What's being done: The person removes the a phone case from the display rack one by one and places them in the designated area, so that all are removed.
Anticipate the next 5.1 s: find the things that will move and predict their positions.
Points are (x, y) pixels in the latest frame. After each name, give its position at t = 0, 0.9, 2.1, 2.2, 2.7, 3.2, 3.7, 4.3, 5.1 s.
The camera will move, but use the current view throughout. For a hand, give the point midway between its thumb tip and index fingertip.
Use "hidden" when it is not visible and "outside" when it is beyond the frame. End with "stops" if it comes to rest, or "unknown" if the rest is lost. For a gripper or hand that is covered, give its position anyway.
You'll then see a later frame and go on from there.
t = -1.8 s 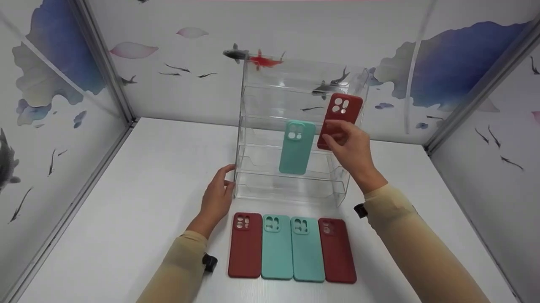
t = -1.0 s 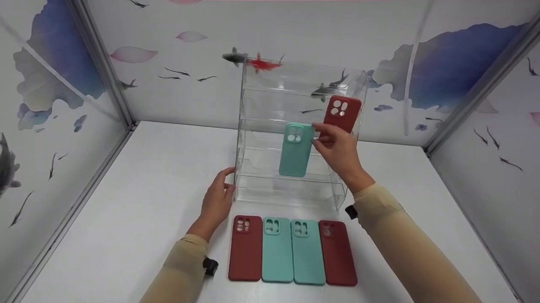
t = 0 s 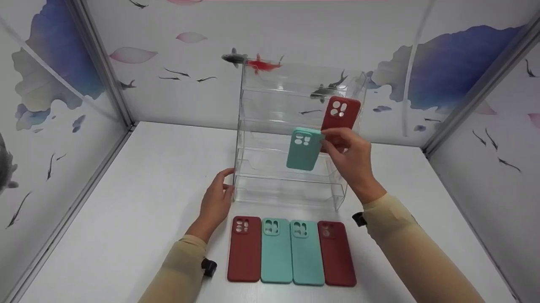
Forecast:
mint green phone case: (305, 149) (333, 183) (372, 238) (370, 241) (367, 251) stops
right hand: (326, 138) (356, 166) (385, 209) (383, 212) (375, 222) (372, 226) (371, 227) (368, 202) (368, 134)

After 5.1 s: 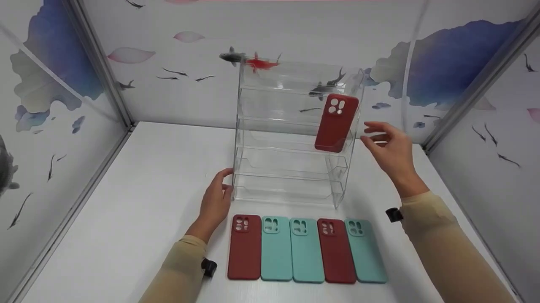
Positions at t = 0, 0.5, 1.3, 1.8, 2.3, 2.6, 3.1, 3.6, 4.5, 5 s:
dark red phone case: (337, 123) (337, 123) (336, 125) (340, 123) (357, 106) (376, 110) (383, 162) (395, 201) (396, 248) (393, 251)
right hand: (366, 131) (362, 103) (359, 106) (363, 108) (388, 98) (410, 99) (412, 143) (417, 176) (402, 216) (397, 221)

